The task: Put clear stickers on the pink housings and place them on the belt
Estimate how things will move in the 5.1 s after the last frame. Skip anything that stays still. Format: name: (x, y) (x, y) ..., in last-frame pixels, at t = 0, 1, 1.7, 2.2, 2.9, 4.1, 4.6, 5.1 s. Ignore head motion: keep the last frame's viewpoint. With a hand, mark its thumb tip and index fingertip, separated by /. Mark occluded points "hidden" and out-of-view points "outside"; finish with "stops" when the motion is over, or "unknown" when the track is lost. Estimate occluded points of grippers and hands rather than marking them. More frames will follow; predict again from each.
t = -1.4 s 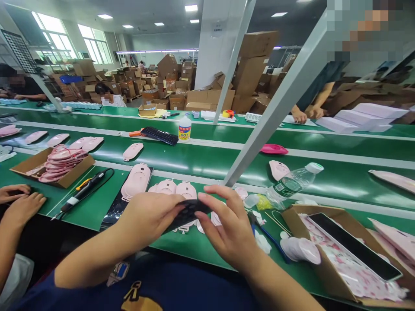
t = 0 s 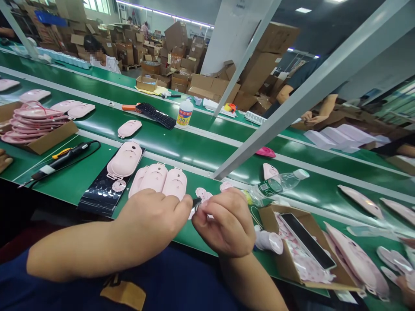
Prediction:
black sheet of clear round stickers: (195, 205) (199, 203) (201, 207) (187, 200) (195, 178) (212, 186) (199, 193) (182, 203)
left hand: (179, 207)/(187, 201) (181, 204)/(189, 203) (187, 206)/(192, 202) (172, 209)/(187, 193) (177, 205)/(194, 190) (206, 193)/(208, 195) (195, 202)/(190, 209) (172, 188)/(168, 200)
right hand: (203, 206)/(201, 213) (205, 205)/(205, 211) (208, 206)/(208, 217) (211, 239)/(211, 232) (190, 222)/(191, 213) (213, 204)/(214, 213) (198, 210)/(202, 220) (200, 223)/(207, 228)

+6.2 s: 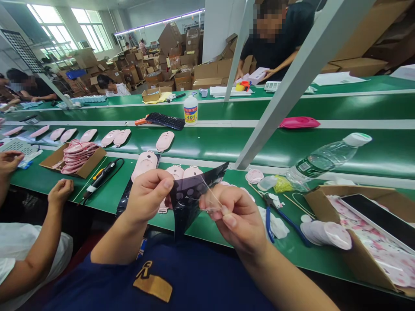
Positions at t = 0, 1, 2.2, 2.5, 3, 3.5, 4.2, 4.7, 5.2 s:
black sheet of clear round stickers: (190, 198) (193, 201) (166, 182) (177, 183) (192, 192) (187, 212) (176, 200) stops
left hand: (171, 179)/(171, 188) (188, 206)/(186, 207) (129, 156)/(131, 149) (160, 172)/(154, 153) (172, 174)/(172, 156) (178, 204)/(190, 196) (175, 204)/(176, 185) (171, 191)/(166, 189) (165, 188)/(165, 186)
right hand: (224, 216)/(226, 219) (191, 231)/(201, 219) (182, 193)/(197, 157) (195, 194)/(205, 168) (210, 195)/(222, 169) (192, 224)/(192, 193) (186, 199)/(185, 192) (191, 193)/(196, 194) (195, 193)/(195, 176)

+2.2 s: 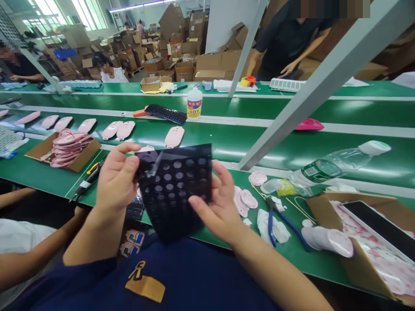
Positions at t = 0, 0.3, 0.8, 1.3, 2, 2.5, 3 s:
black sheet of clear round stickers: (175, 190) (187, 191) (204, 202) (200, 227) (183, 208) stops
left hand: (131, 159)/(133, 149) (166, 177)/(160, 154) (182, 181)/(180, 158) (190, 218)/(206, 210) (182, 212)/(182, 191) (176, 196)/(170, 193) (171, 194)/(170, 192)
right hand: (192, 203)/(210, 162) (204, 202)/(221, 176) (222, 205)/(239, 177) (203, 239)/(204, 204) (193, 207)/(193, 199) (200, 200)/(205, 201) (207, 203)/(206, 182)

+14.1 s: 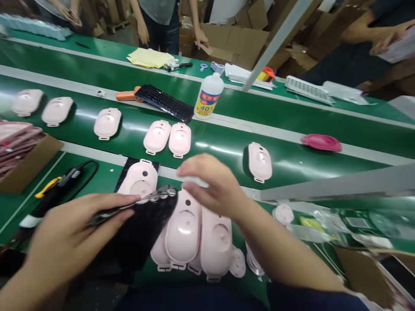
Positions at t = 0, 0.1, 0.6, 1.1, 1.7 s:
black sheet of clear round stickers: hidden (144, 229) (157, 224) (158, 212) (167, 218)
right hand: (187, 176)/(183, 176) (169, 199)/(164, 199) (176, 202)/(173, 211) (171, 203)/(166, 203) (185, 159)/(187, 160)

